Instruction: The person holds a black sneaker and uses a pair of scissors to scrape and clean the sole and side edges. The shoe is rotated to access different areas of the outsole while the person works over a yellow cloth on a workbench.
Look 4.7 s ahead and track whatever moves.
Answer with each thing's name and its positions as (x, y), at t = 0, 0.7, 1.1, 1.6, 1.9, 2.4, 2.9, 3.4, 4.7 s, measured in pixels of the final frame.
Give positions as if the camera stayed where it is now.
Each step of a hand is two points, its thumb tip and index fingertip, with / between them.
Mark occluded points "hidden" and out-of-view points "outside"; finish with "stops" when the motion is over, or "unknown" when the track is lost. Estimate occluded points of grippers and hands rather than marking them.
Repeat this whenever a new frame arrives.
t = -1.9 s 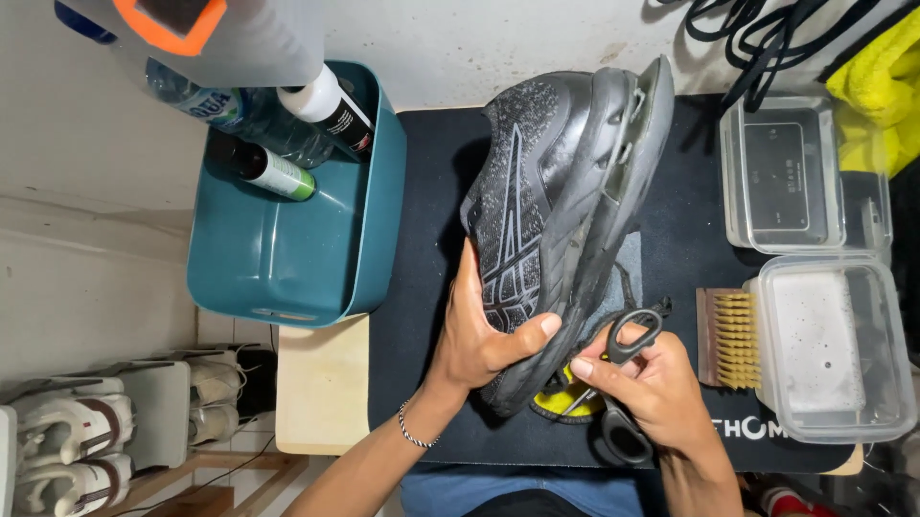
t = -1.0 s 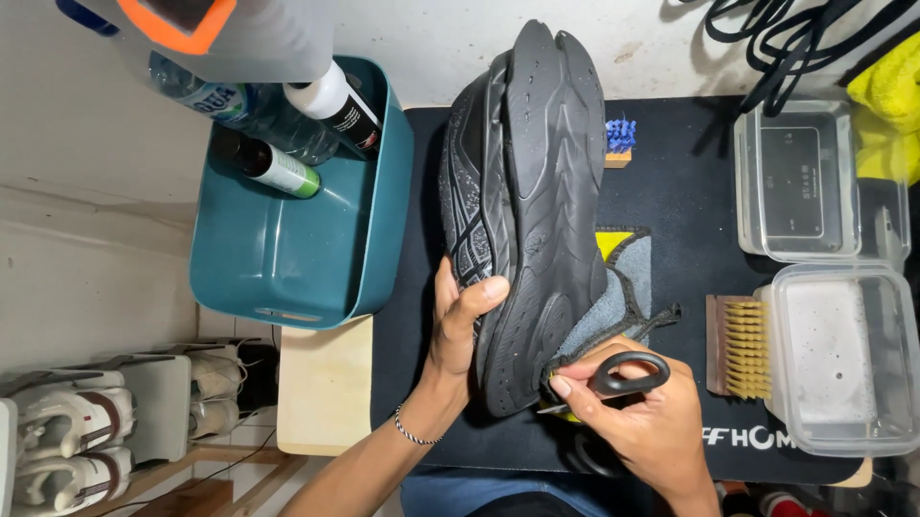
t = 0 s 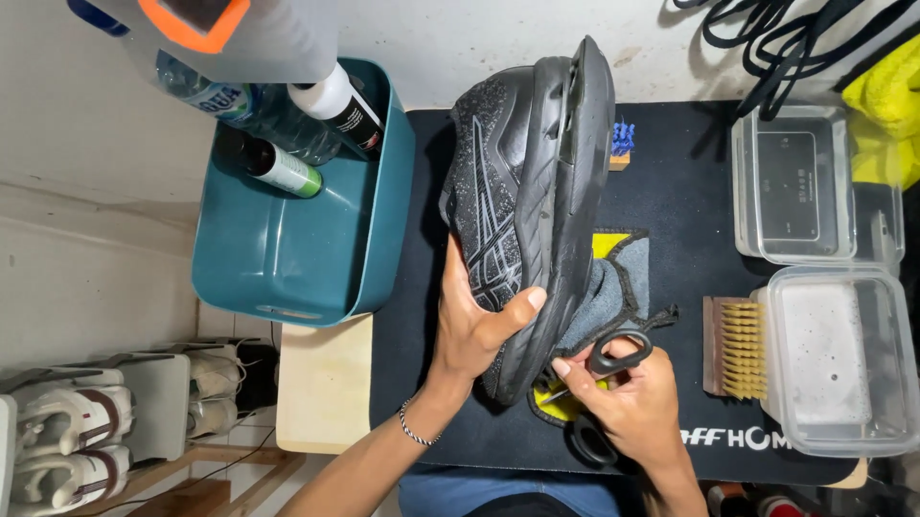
black sneaker: (529, 215) (536, 219) (524, 216) (526, 211) (524, 203) (546, 220) (554, 220) (535, 216) (544, 210)
black-handled scissors: (595, 392) (612, 392) (615, 398) (604, 392) (598, 383) (601, 394) (598, 395) (617, 418) (585, 404)
yellow and grey cloth: (604, 312) (613, 309) (616, 309) (614, 308) (613, 304) (610, 310) (609, 310) (625, 322) (607, 307)
left hand: (537, 289)/(486, 195) (528, 288)/(490, 201) (486, 276)/(494, 231) (505, 274)/(490, 221) (521, 282)/(482, 200) (538, 299)/(498, 199) (547, 306)/(503, 205) (491, 285)/(505, 236) (535, 289)/(500, 204)
right hand: (559, 364)/(573, 371) (576, 366)/(588, 381) (578, 368)/(592, 375) (564, 361)/(582, 376) (565, 359)/(578, 369) (565, 370)/(576, 378) (562, 369)/(577, 383) (573, 399)/(617, 423) (542, 383)/(550, 390)

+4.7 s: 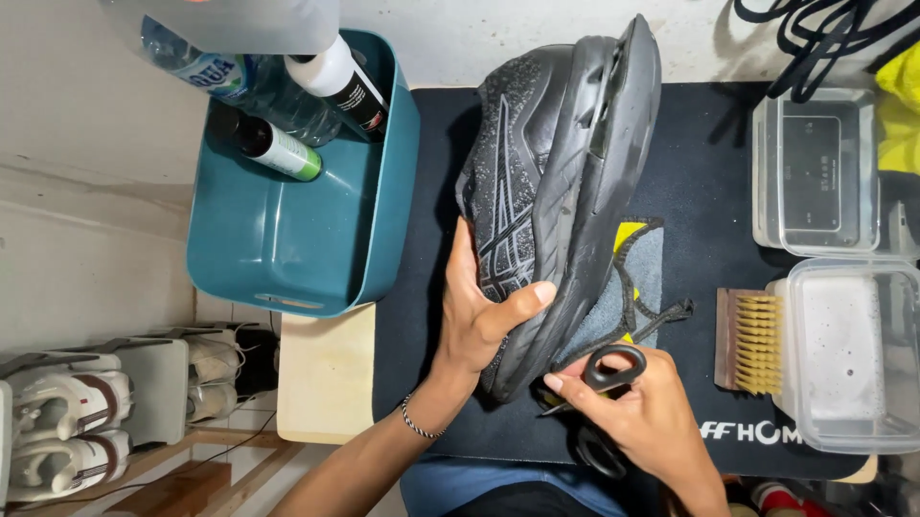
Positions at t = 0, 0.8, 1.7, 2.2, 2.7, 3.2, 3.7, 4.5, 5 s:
black sneaker: (558, 201) (543, 202) (544, 203) (545, 199) (552, 201) (561, 208) (553, 204) (536, 210) (546, 216)
black-handled scissors: (594, 401) (602, 413) (604, 408) (595, 409) (591, 399) (592, 395) (625, 412) (643, 392) (671, 372)
yellow and grey cloth: (618, 302) (622, 312) (622, 311) (619, 308) (619, 301) (619, 302) (636, 323) (631, 313) (636, 310)
left hand: (547, 284)/(510, 194) (497, 262)/(506, 242) (506, 267)/(507, 218) (521, 270)/(500, 188) (546, 275)/(497, 185) (550, 283)/(512, 197) (497, 258)/(503, 239) (480, 255)/(510, 222) (495, 277)/(509, 222)
right hand: (549, 379)/(558, 386) (551, 391)/(588, 403) (563, 389)/(592, 398) (557, 385)/(574, 396) (553, 373)/(561, 380) (550, 381)/(557, 384) (584, 402)/(596, 358) (612, 377)/(617, 368) (637, 351)/(640, 349)

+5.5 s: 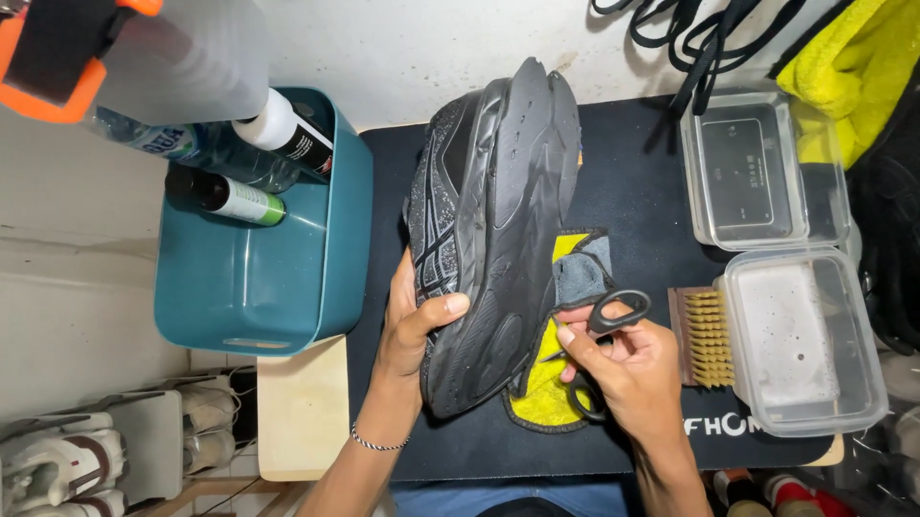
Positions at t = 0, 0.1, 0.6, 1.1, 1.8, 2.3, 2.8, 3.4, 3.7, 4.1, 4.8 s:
black sneaker: (489, 237) (491, 239) (506, 246) (512, 252) (499, 236) (500, 239) (488, 237) (476, 235) (464, 229) (469, 223) (468, 222)
black-handled scissors: (591, 349) (590, 353) (591, 362) (613, 374) (598, 368) (590, 364) (609, 377) (627, 372) (616, 383) (599, 383) (596, 387)
yellow and grey cloth: (565, 307) (566, 307) (570, 305) (581, 315) (575, 313) (570, 305) (581, 317) (583, 318) (579, 318) (581, 314) (573, 314)
left hand: (462, 299)/(455, 222) (463, 296)/(458, 223) (487, 304)/(466, 217) (461, 319)/(472, 250) (458, 309)/(459, 232) (479, 310)/(458, 219) (445, 307)/(463, 242) (427, 297)/(449, 240) (413, 285)/(463, 265) (431, 301)/(441, 242) (440, 300)/(440, 243)
right hand: (561, 333)/(564, 328) (561, 333)/(560, 329) (561, 341)/(557, 336) (575, 359)/(577, 358) (566, 348)/(572, 352) (556, 340)/(556, 348) (569, 367)/(588, 371) (601, 358)/(606, 356) (576, 376)/(584, 376) (563, 366)/(571, 369) (560, 365)/(567, 359)

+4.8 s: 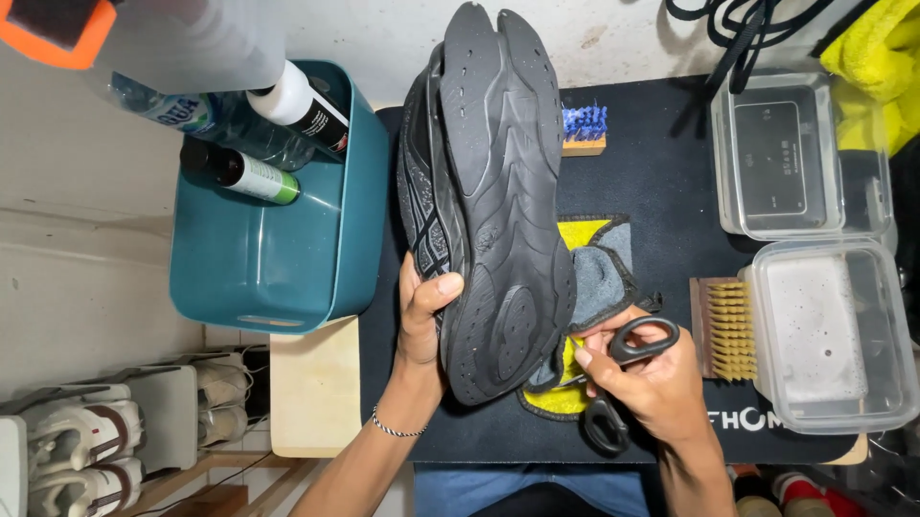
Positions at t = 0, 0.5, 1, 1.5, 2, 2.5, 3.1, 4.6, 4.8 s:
black-handled scissors: (612, 376) (612, 374) (610, 369) (600, 359) (608, 363) (617, 364) (621, 366) (606, 360) (619, 365)
left hand: (456, 283)/(457, 225) (460, 285)/(458, 228) (468, 291)/(459, 225) (478, 284)/(461, 225) (489, 291)/(469, 215) (454, 288)/(452, 232) (462, 287)/(458, 234) (467, 290)/(449, 229) (464, 294)/(458, 235)
right hand: (576, 353)/(583, 348) (576, 350)/(590, 346) (574, 343)/(578, 350) (573, 333)/(578, 338) (574, 338)/(578, 350) (580, 345)/(597, 354) (584, 351)/(599, 354) (569, 337)/(570, 342) (578, 350)/(592, 364)

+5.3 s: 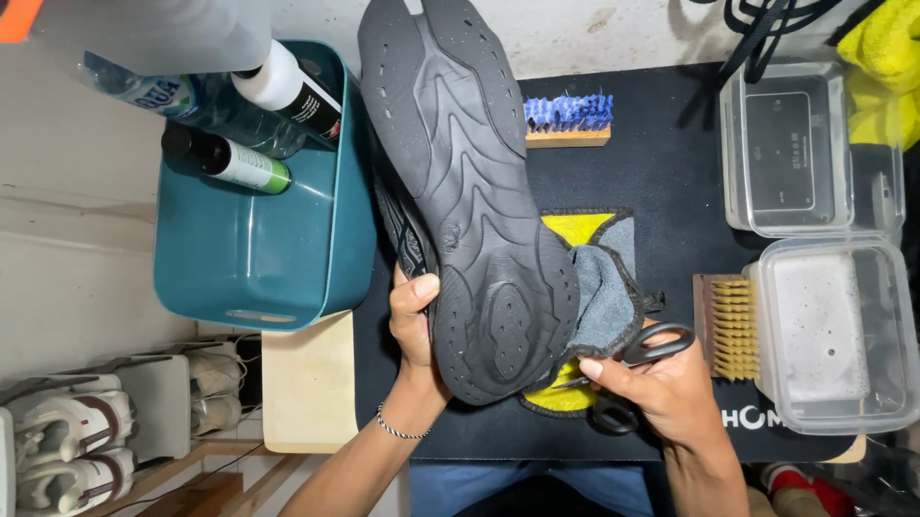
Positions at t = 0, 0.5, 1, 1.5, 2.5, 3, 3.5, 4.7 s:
black sneaker: (467, 194) (471, 195) (471, 189) (480, 194) (459, 179) (468, 178) (480, 179) (471, 175)
black-handled scissors: (624, 372) (618, 372) (607, 367) (619, 373) (598, 370) (601, 370) (616, 373) (602, 386)
left hand: (435, 282)/(440, 215) (444, 288)/(443, 226) (460, 290)/(442, 233) (453, 284)/(453, 230) (452, 277)/(438, 232) (454, 265)/(437, 224) (448, 250)/(451, 207) (445, 254)/(447, 202)
right hand: (583, 361)/(614, 373) (577, 359)/(602, 381) (569, 343)/(577, 360) (576, 361)/(605, 382) (559, 344)/(564, 351) (562, 340)/(566, 352) (570, 363)/(606, 381) (560, 363)/(587, 384)

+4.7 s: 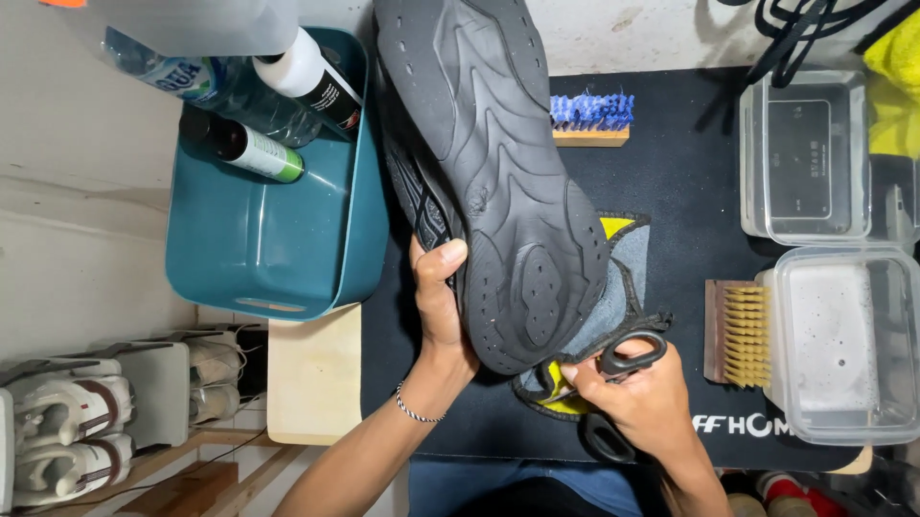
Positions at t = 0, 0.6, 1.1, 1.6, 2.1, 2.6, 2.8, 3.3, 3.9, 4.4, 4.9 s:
black sneaker: (489, 172) (481, 185) (492, 188) (499, 189) (492, 187) (476, 184) (482, 185) (487, 186) (500, 183) (508, 188) (496, 191)
black-handled scissors: (609, 389) (634, 379) (629, 390) (620, 384) (618, 383) (618, 380) (619, 388) (618, 383) (611, 390) (615, 396) (629, 400)
left hand: (461, 251)/(462, 199) (428, 239)/(480, 224) (447, 246)/(465, 204) (457, 254)/(462, 212) (461, 256)/(468, 208) (447, 256)/(449, 215) (452, 256)/(456, 210) (459, 259)/(464, 214) (475, 267)/(472, 225) (485, 268)/(483, 216) (437, 238)/(491, 224)
right hand: (568, 364)/(595, 387) (593, 363)/(590, 356) (587, 380)/(588, 386) (576, 376)/(581, 375) (576, 364)/(582, 367) (578, 366)/(578, 356) (580, 364)/(584, 361) (576, 365)/(578, 363) (574, 369)/(595, 362) (572, 377)/(594, 378) (590, 393)/(619, 383)

